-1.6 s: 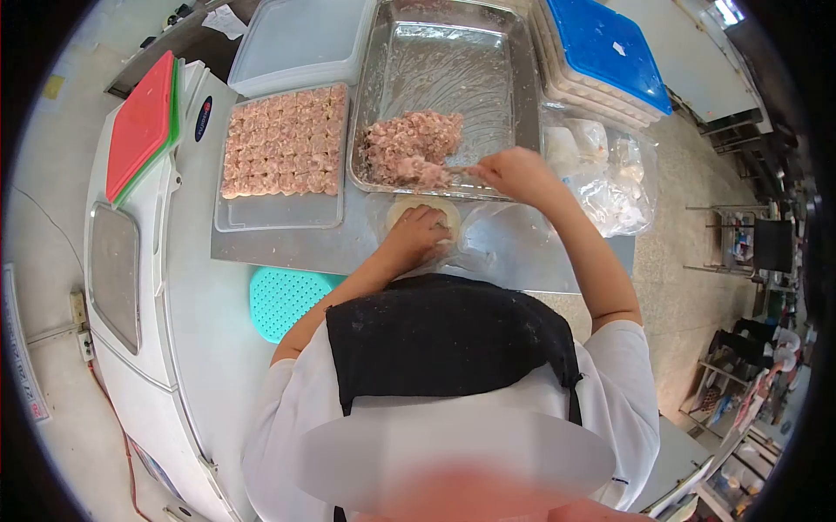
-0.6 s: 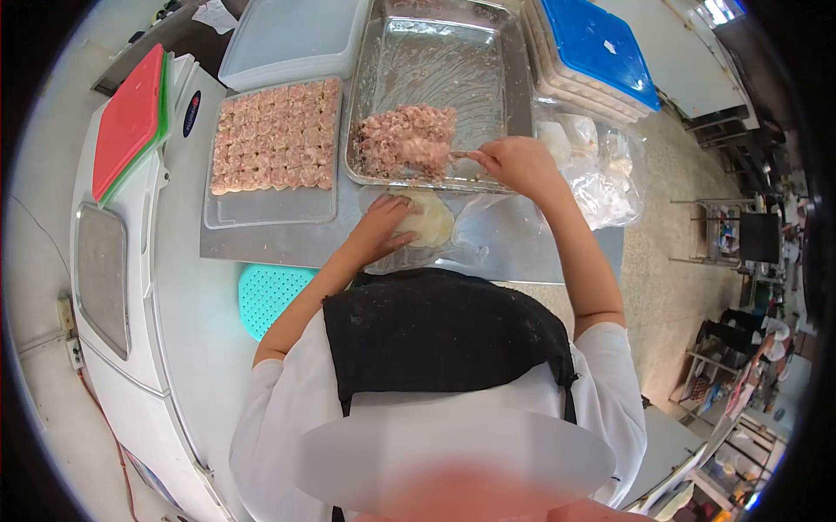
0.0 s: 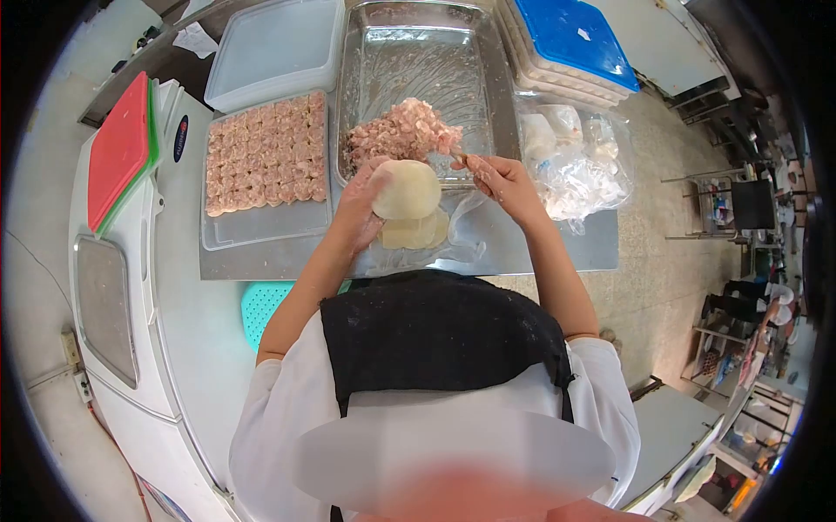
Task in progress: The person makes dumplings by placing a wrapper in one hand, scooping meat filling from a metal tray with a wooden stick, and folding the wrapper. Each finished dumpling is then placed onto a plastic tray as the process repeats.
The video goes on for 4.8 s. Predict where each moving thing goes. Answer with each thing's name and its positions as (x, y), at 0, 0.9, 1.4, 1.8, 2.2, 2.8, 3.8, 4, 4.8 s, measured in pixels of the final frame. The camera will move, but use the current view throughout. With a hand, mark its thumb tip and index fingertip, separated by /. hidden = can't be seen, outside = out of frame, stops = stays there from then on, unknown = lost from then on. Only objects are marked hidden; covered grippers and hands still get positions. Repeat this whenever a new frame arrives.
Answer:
wooden filling stick: (451, 153) (425, 154) (466, 131) (473, 161) (437, 132) (461, 133) (409, 171) (421, 128) (438, 172)
round dumpling wrapper: (406, 189) (371, 150) (398, 128) (425, 149) (382, 141) (395, 137) (326, 169) (276, 193) (314, 207)
left hand: (387, 172)/(398, 168) (324, 126)/(372, 114) (369, 109)/(381, 95) (444, 166)/(446, 136) (399, 153)/(379, 138) (416, 149)/(404, 131) (352, 189)/(342, 164) (292, 210)/(281, 184) (320, 213)/(304, 173)
right hand: (470, 161)/(455, 169) (475, 182)/(463, 166) (497, 152)/(485, 139) (505, 169)/(488, 162) (472, 144)/(463, 136) (489, 144)/(477, 132) (449, 186)/(445, 168) (456, 167)/(456, 147) (456, 217)/(462, 203)

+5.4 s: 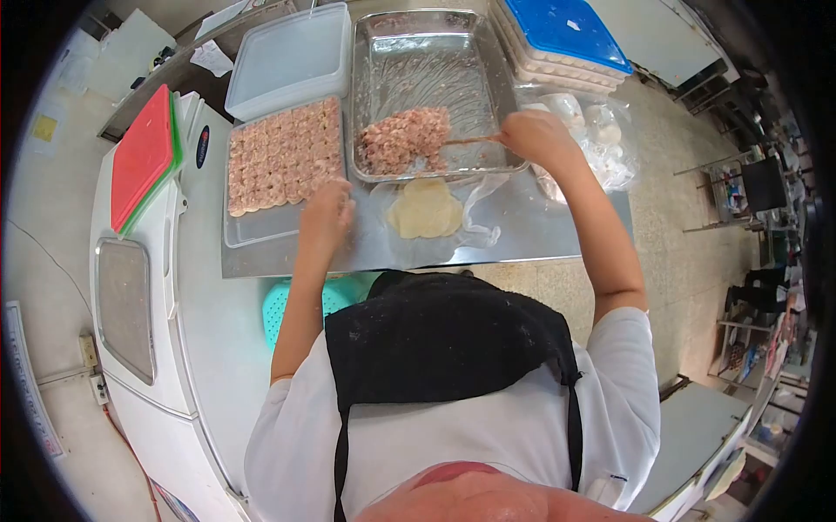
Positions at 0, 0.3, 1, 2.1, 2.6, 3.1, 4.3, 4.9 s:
wooden filling stick: (470, 140) (466, 166) (465, 154) (431, 132) (472, 109) (460, 143) (460, 126) (411, 157)
round dumpling wrapper: hidden (435, 208) (430, 202) (384, 132) (394, 116) (419, 142) (389, 124) (345, 153)
left hand: (348, 207)/(345, 182) (423, 205)/(423, 193) (424, 198)/(422, 188) (344, 111)/(381, 108) (370, 99)/(386, 90) (443, 157)/(447, 129) (407, 136)/(397, 122) (370, 179)/(364, 151)
right hand: (503, 136)/(515, 137) (497, 164)/(501, 166) (490, 152)/(492, 156) (472, 155)/(473, 144) (501, 125)/(490, 122) (488, 141)/(471, 138) (493, 130)/(485, 121) (448, 166)/(447, 150)

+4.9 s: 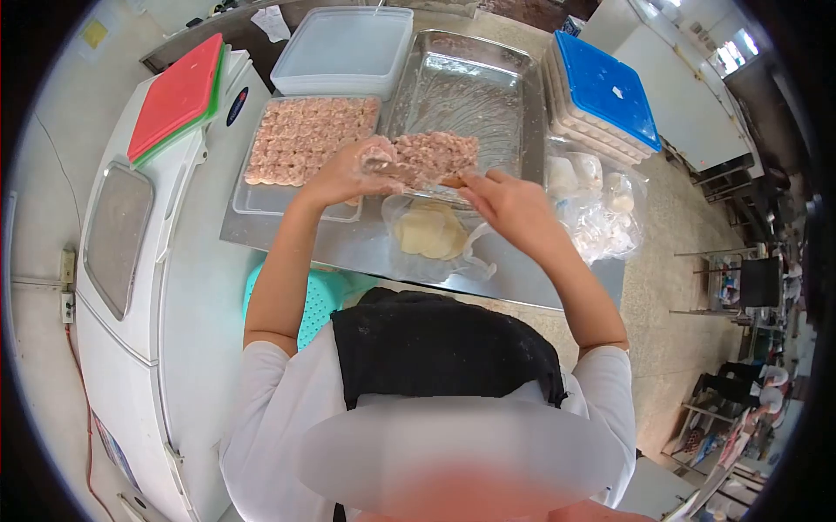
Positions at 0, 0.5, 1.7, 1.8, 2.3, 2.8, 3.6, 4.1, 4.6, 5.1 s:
wooden filling stick: (438, 179) (407, 174) (451, 198) (444, 204) (443, 209) (489, 178) (496, 191) (483, 198) (463, 192) (469, 162)
round dumpling wrapper: (376, 157) (308, 179) (347, 210) stops
round dumpling wrapper: hidden hidden hidden hidden hidden hidden (432, 227) (411, 206) (368, 172) (422, 152)
left hand: (393, 187)/(394, 159) (314, 202)/(316, 170) (330, 205)/(340, 166) (314, 203)/(328, 167) (301, 195)/(313, 165) (324, 198)/(335, 163) (426, 233)/(427, 226) (404, 195)/(408, 186) (349, 162)/(357, 154) (382, 125)/(420, 125)
right hand: (469, 197)/(472, 181) (431, 207)/(438, 191) (466, 238)/(470, 229) (458, 244)/(462, 236) (451, 249)/(458, 241) (527, 189)/(528, 191) (523, 198)/(524, 198) (510, 191)/(516, 191) (482, 194)/(483, 201) (497, 184)/(497, 174)

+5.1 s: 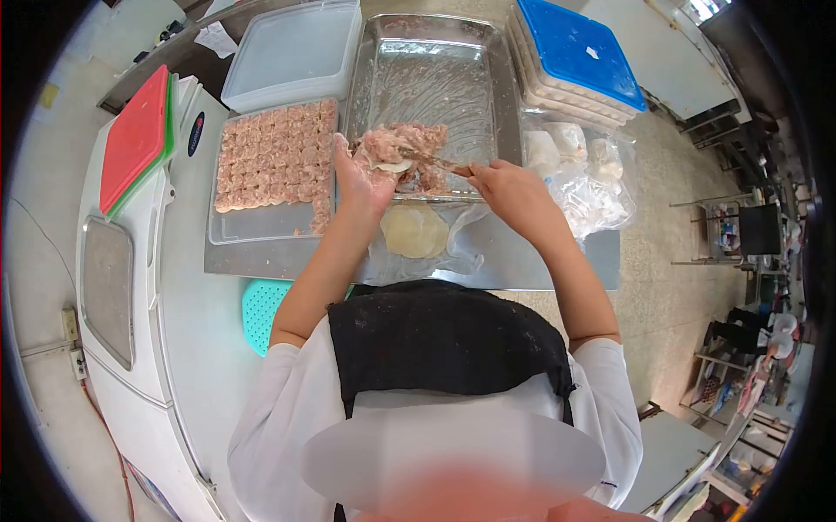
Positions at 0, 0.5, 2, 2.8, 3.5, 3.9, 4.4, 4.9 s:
wooden filling stick: (434, 161) (463, 158) (441, 180) (432, 194) (445, 199) (468, 168) (453, 190) (484, 179)
round dumpling wrapper: (384, 154) (387, 146) (375, 174) (283, 216) (306, 204) stops
round dumpling wrapper: hidden hidden hidden hidden hidden hidden (413, 226) (379, 212)
left hand: (335, 134)/(378, 124) (349, 122)/(384, 109) (405, 196)/(396, 163) (286, 233)/(277, 205) (299, 217)/(292, 193) (300, 218)/(292, 194) (410, 237)/(408, 226) (360, 203)/(365, 195)
right hand: (468, 181)/(467, 168) (496, 166)/(487, 151) (476, 188)/(470, 170) (450, 243)/(447, 230) (467, 242)/(464, 229) (498, 173)/(505, 176) (477, 196)/(486, 195) (517, 173)/(521, 177)

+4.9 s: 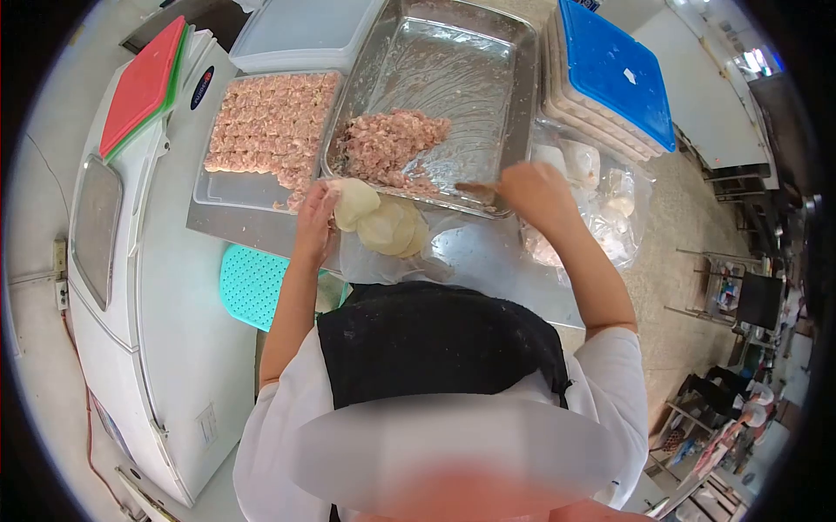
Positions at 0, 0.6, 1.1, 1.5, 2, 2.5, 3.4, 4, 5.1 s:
wooden filling stick: (473, 188) (400, 187) (430, 190) (437, 129) (409, 152) (452, 138) (449, 140) (445, 150) (390, 188)
round dumpling wrapper: (353, 202) (346, 233) (384, 234) (389, 131) (363, 130) (389, 117) (371, 131) (366, 148) (283, 194)
left hand: (334, 191)/(342, 182) (336, 223)/(342, 211) (377, 242)/(384, 231) (359, 110)/(392, 110) (316, 94)/(374, 93) (405, 139)/(391, 87) (388, 152)/(378, 111) (392, 173)/(390, 135) (279, 198)/(280, 159)
right hand: (510, 189)/(515, 194) (422, 194)/(428, 196) (450, 195)/(461, 203) (455, 152)/(438, 159) (445, 186)/(445, 166) (488, 166)/(470, 164) (487, 153)/(485, 143) (488, 165)/(482, 149) (401, 247)/(403, 230)

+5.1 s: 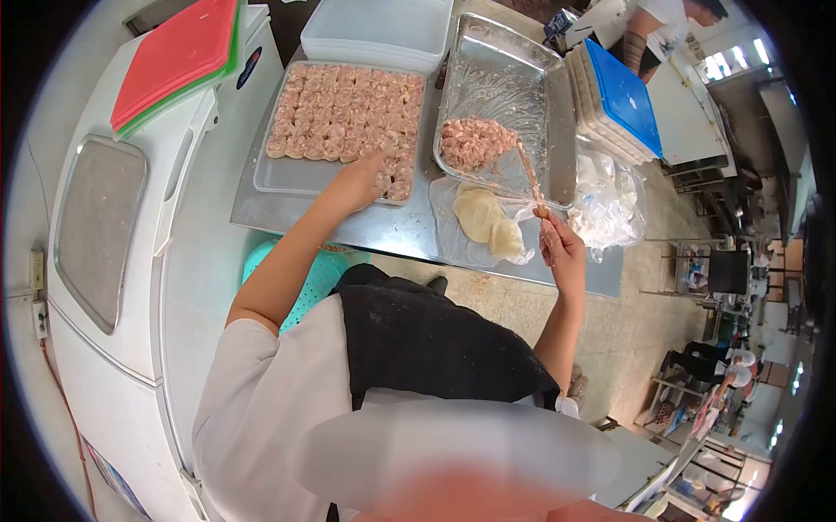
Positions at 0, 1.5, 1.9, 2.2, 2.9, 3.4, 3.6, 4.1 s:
wooden filling stick: (532, 179) (508, 177) (501, 176) (510, 167) (500, 173) (507, 160) (530, 176) (516, 172)
round dumpling wrapper: hidden (497, 207) (498, 208) (495, 208) (471, 200) (450, 181) (462, 192) (463, 192)
left hand: (381, 186)/(382, 147) (498, 222)/(497, 211) (497, 221)/(498, 209) (487, 204)/(483, 197) (471, 193)/(469, 185) (453, 171)/(450, 168) (465, 187)/(459, 179) (467, 198)/(461, 185)
right hand: (545, 223)/(538, 212) (521, 181)/(523, 182) (514, 178)/(515, 182) (522, 170)/(525, 174) (514, 176)/(522, 181) (523, 167)/(524, 170) (553, 178)/(559, 178) (533, 175)/(541, 177)

